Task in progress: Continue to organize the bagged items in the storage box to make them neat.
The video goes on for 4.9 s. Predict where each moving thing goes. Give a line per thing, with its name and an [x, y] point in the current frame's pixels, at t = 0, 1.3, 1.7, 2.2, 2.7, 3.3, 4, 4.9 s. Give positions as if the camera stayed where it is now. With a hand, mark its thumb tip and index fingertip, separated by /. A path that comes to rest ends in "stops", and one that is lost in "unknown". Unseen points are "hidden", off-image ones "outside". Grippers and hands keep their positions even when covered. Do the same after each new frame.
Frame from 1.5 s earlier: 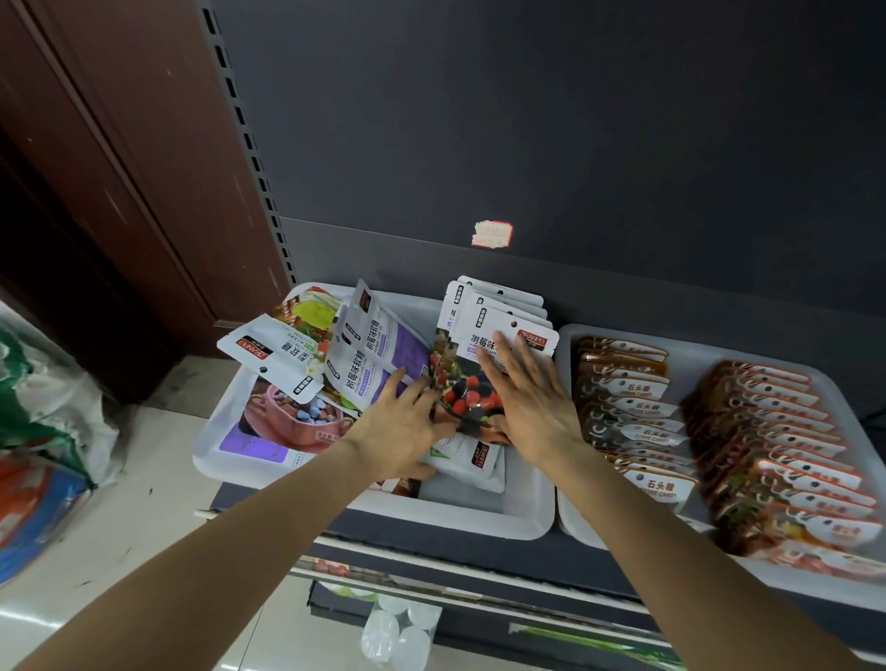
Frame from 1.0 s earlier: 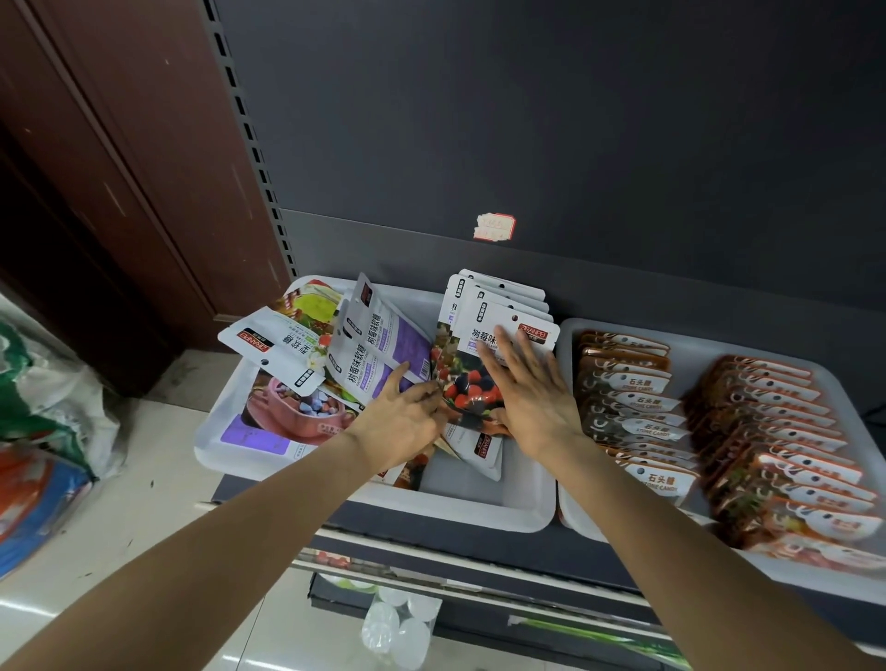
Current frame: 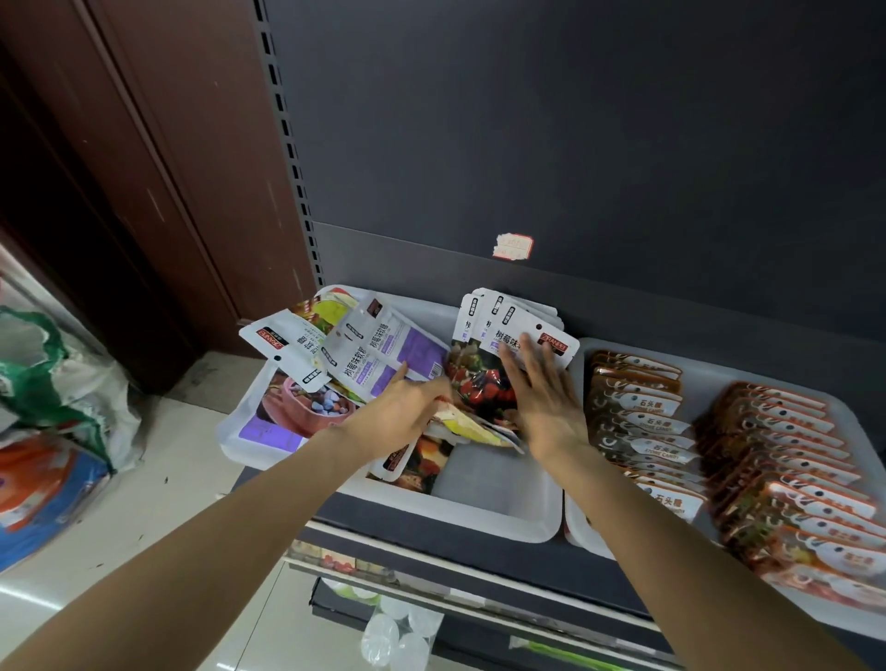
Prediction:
candy pouch with green teacup picture: [473, 426] [496, 364] [479, 430] [482, 427] [440, 462] stops
chocolate candy pouch with pink cup picture: hidden [415, 367] [410, 362] [414, 360] [417, 349] [481, 324] [477, 435] [486, 430]
raspberry candy pouch with purple back: [404, 340] hidden hidden hidden hidden hidden [400, 340] [388, 325]
raspberry candy pouch with purple back: [365, 367] hidden hidden hidden hidden [391, 388] [398, 398] [390, 389]
left hand: [429, 394]/[444, 392] [399, 342]/[391, 334] [380, 339]/[383, 323] [382, 339]/[384, 324] [372, 329]/[390, 315] [402, 357]/[414, 331] [428, 385]/[413, 357] [462, 351]/[459, 345]
right hand: [521, 404]/[512, 335] [557, 335]/[536, 333] [484, 374]/[462, 342] [493, 368]/[474, 352] [465, 322]/[468, 276] [525, 293]/[516, 293] [491, 387]/[488, 375] [498, 385]/[515, 371]

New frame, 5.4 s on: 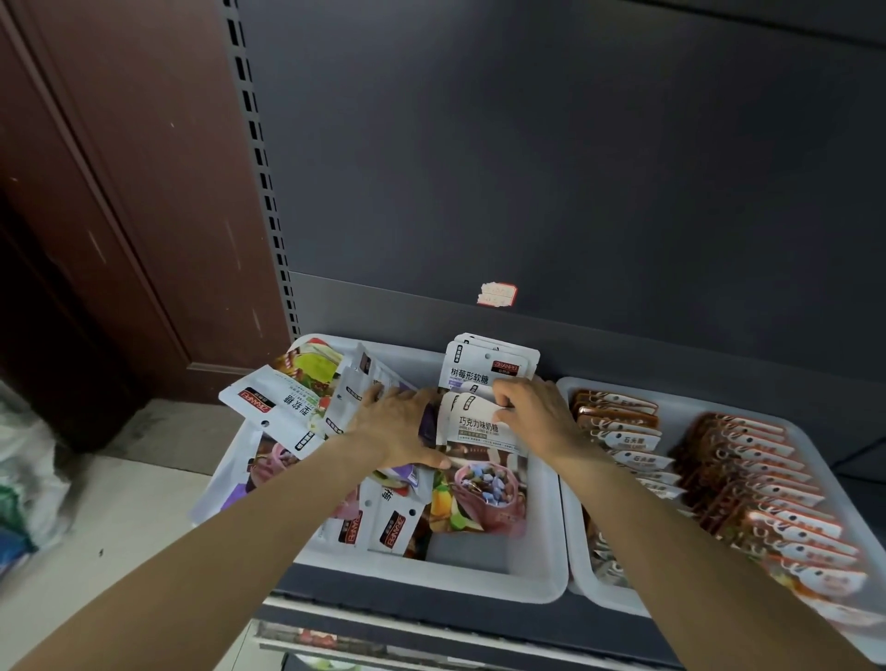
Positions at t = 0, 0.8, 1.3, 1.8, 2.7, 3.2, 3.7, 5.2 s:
chocolate candy pouch with pink cup picture: [483, 465] [473, 480] [466, 487] [466, 487] hidden hidden hidden hidden
raspberry candy pouch with purple back: [379, 378] [392, 406] [395, 387] [420, 396] [476, 505] [464, 533] hidden hidden
raspberry candy pouch with purple back: [363, 422] [372, 448] [364, 436] [351, 452] [390, 452] [383, 427] [483, 508] [457, 508]
candy pouch with green teacup picture: [288, 390] [288, 390] [288, 390] [288, 390] [288, 390] [288, 390] [288, 390] [332, 405]
left hand: [452, 459]/[439, 386] [375, 399]/[369, 365] [350, 379]/[368, 352] [345, 410]/[349, 357] [369, 419]/[361, 369] [341, 384]/[344, 334] [445, 463]/[461, 427] [333, 316]/[362, 303]
right hand: [495, 413]/[509, 407] [494, 421]/[481, 354] [457, 428]/[460, 366] [423, 388]/[421, 380] [465, 452]/[459, 395] [430, 396]/[421, 387] [547, 463]/[528, 444] [428, 398]/[439, 346]

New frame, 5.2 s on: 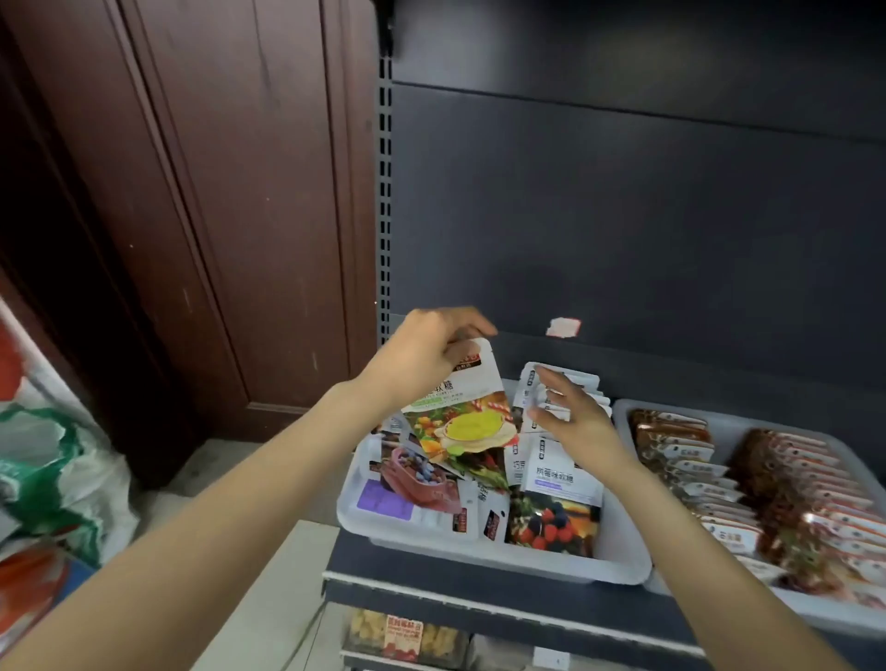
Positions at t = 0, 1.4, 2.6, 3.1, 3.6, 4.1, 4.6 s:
candy pouch with green teacup picture: [462, 411] [570, 498] hidden hidden hidden hidden hidden
berry candy pouch with leafy picture: hidden [477, 440] [576, 495] [560, 496] stops
candy pouch with green teacup picture: hidden hidden [474, 436] [470, 439] [456, 441] [441, 432] [439, 427]
raspberry candy pouch with purple back: hidden [389, 414] [389, 414] [397, 410] [390, 407] [381, 405] [373, 402]
left hand: [473, 341]/[492, 331] [467, 429]/[439, 404] [543, 484]/[537, 482] [402, 424]/[384, 389] [397, 425]/[398, 387] [403, 420]/[406, 418] [371, 378]/[368, 375]
right hand: [527, 408]/[531, 367] [550, 468]/[559, 401] [599, 481]/[589, 421] [460, 427]/[464, 392] [438, 440]/[447, 415] [414, 433]/[433, 400] [424, 418]/[462, 369]

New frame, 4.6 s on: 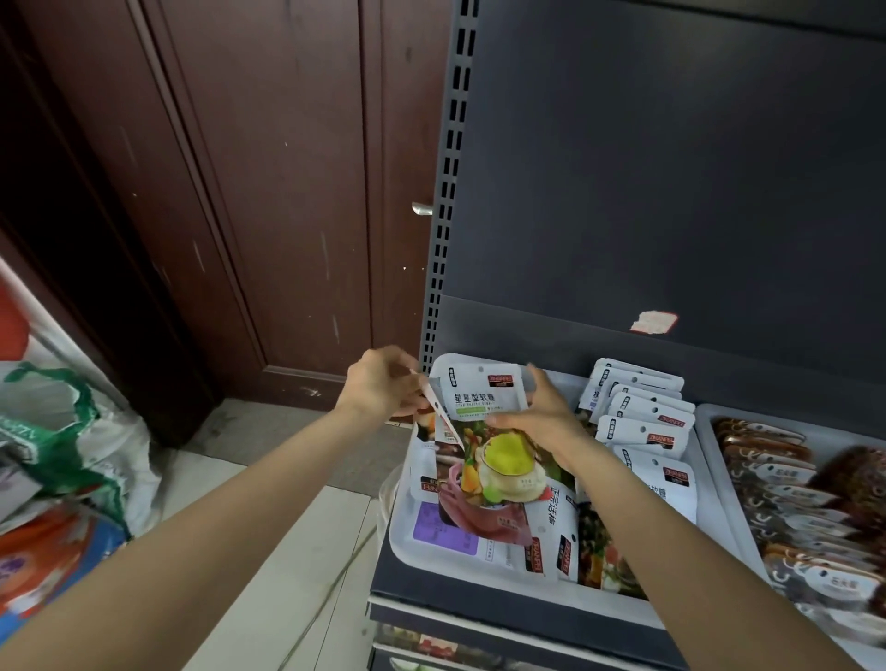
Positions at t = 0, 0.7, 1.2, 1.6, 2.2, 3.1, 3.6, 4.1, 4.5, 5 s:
candy pouch with green teacup picture: [496, 433] [515, 407] [540, 379] [557, 392] [555, 389] hidden hidden hidden hidden hidden
chocolate candy pouch with pink cup picture: [478, 498] [478, 498] [478, 498] [488, 470] [502, 467] [543, 381] [535, 395] [554, 392] [558, 400] [576, 404]
raspberry candy pouch with purple back: [429, 412] [434, 413] [434, 413] hidden hidden [487, 434] [501, 440] [519, 387] [525, 392] [541, 400]
left hand: [422, 377]/[418, 373] [507, 331]/[525, 324] [483, 343]/[486, 310] [463, 425]/[455, 392] [491, 405]/[479, 399] [463, 414]/[424, 391] [463, 448]/[451, 419] [507, 357]/[531, 357] [538, 355]/[541, 333] [547, 368]/[556, 366]
right hand: [481, 424]/[521, 364] [534, 352]/[543, 353] [563, 342]/[565, 340] [585, 377]/[590, 352] [598, 359]/[584, 351] [568, 360]/[566, 356] [542, 374]/[538, 374] [582, 355]/[568, 355] [568, 367]/[559, 361] [570, 348]/[564, 355]

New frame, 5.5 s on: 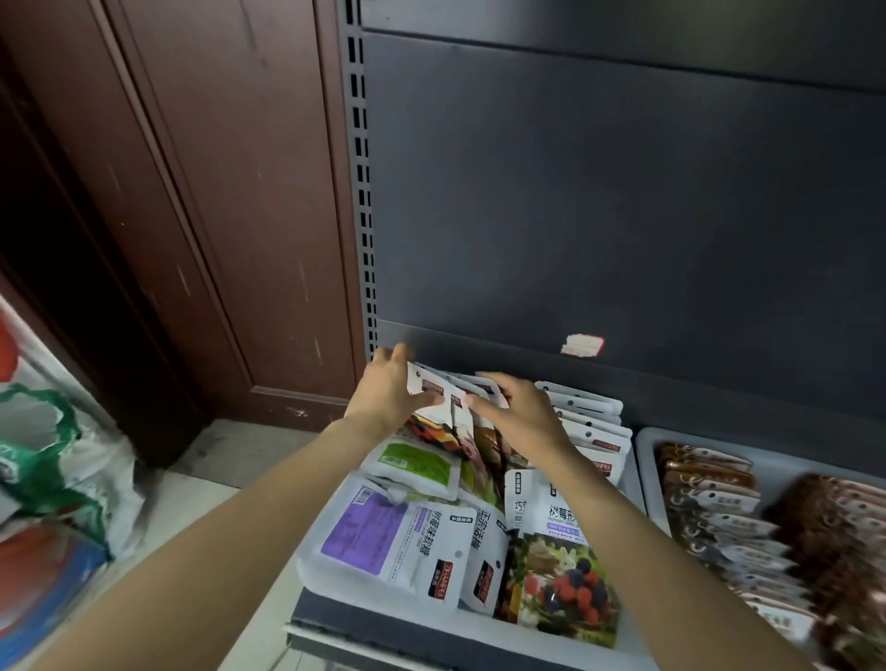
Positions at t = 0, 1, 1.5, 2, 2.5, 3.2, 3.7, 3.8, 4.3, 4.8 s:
chocolate candy pouch with pink cup picture: [473, 429] [477, 419] [484, 391] [487, 381] hidden hidden hidden hidden hidden hidden
berry candy pouch with leafy picture: hidden [409, 414] [440, 438] [445, 441] [445, 438] [445, 438] [445, 438] [445, 438] [445, 438] [450, 416]
candy pouch with green teacup picture: [414, 465] [430, 383] [411, 382] [452, 397] [438, 388] [453, 386] [428, 383] [426, 381] [430, 384] hidden
left hand: [440, 395]/[409, 353] [374, 375]/[382, 382] [382, 420]/[376, 409] [409, 372]/[422, 376] [368, 387]/[380, 386] [416, 379]/[411, 379] [384, 393]/[376, 390] [384, 393]/[373, 387] [373, 391]/[408, 335] [416, 389]/[388, 397]
right hand: [469, 392]/[477, 367] [482, 389]/[481, 380] [483, 396]/[484, 392] [490, 385]/[492, 398] [477, 398]/[481, 396] [483, 373]/[496, 402] [481, 378]/[484, 377] [478, 370]/[474, 374] [483, 404]/[501, 381] [491, 422]/[496, 429]

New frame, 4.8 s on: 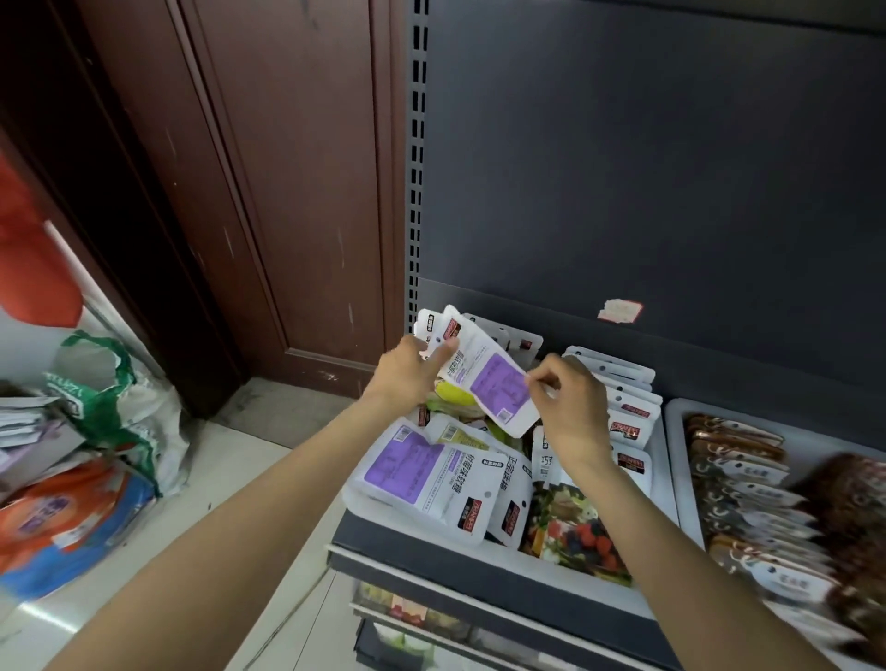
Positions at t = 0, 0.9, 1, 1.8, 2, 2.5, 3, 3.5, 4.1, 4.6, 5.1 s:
berry candy pouch with leafy picture: [486, 371] [448, 354] [458, 354] [442, 370] [438, 375] hidden hidden hidden hidden hidden hidden
candy pouch with green teacup picture: [448, 387] [509, 370] [511, 372] [449, 381] hidden hidden hidden hidden hidden hidden hidden
raspberry candy pouch with purple back: [432, 477] [432, 477] [432, 477] [440, 478] [465, 450] [448, 375] [454, 368] [473, 372] [445, 345] [437, 341] [438, 342]
white preserved plum pouch: [504, 477] [504, 477] [504, 477] [504, 477] [504, 477] [504, 477] [504, 477] [482, 462] [464, 383] [466, 370] [467, 376]
white pouch with olive green back: hidden hidden hidden hidden [443, 483] [443, 483] [443, 483] [443, 483] [443, 483] [471, 482] [488, 454]
left hand: [456, 342]/[427, 350] [418, 329]/[436, 318] [420, 334]/[436, 329] [405, 506]/[444, 440] [426, 453]/[450, 424] [427, 402]/[463, 362] [401, 362]/[402, 375] [452, 443]/[453, 401] [418, 373]/[416, 381] [481, 488]/[464, 391] [471, 463]/[462, 445]
right hand: [526, 378]/[530, 385] [525, 373]/[568, 331] [532, 375]/[561, 335] [458, 351]/[469, 324] [449, 396]/[464, 342] [487, 359]/[485, 325] [503, 342]/[484, 337] [500, 358]/[499, 340] [480, 381]/[486, 343] [487, 380]/[496, 338] [509, 380]/[497, 331]

